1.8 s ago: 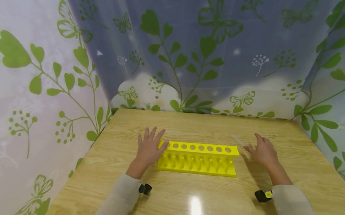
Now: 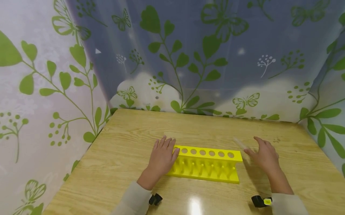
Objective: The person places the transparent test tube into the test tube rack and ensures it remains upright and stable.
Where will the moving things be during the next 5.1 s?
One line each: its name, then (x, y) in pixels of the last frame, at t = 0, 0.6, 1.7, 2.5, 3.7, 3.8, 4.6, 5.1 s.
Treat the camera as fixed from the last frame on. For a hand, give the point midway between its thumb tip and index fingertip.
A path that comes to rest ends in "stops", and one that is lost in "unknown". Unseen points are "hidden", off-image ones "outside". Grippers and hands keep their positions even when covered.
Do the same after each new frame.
transparent test tube: (243, 146) (243, 146) (243, 146) (243, 146) (243, 147) (243, 147) (242, 139) (243, 134)
right hand: (246, 142) (245, 144) (246, 148) (245, 149) (245, 151) (245, 151) (243, 144) (242, 139)

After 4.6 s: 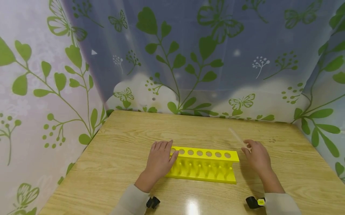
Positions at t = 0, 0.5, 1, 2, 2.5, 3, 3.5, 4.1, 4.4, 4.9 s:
transparent test tube: (238, 139) (239, 134) (238, 131) (239, 128) (239, 127) (240, 126) (242, 125) (243, 125) (244, 125) (248, 127)
right hand: (239, 144) (238, 139) (238, 137) (238, 134) (237, 133) (238, 132) (239, 131) (239, 132) stops

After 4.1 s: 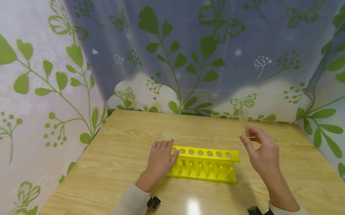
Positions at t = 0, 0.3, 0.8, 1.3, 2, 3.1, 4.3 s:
transparent test tube: (244, 125) (246, 125) (249, 127) (249, 127) (245, 129) (240, 132) (238, 134)
right hand: (240, 132) (241, 132) (242, 133) (241, 133) (237, 134) (233, 135) (232, 138)

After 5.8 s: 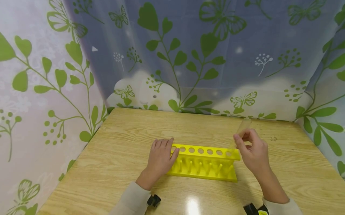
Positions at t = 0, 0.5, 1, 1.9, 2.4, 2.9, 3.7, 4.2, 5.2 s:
transparent test tube: (239, 135) (239, 136) (239, 137) (237, 139) (235, 141) (234, 142) (232, 145) (232, 146) (231, 148)
right hand: (234, 135) (233, 135) (233, 136) (233, 137) (231, 138) (230, 138) (228, 140) stops

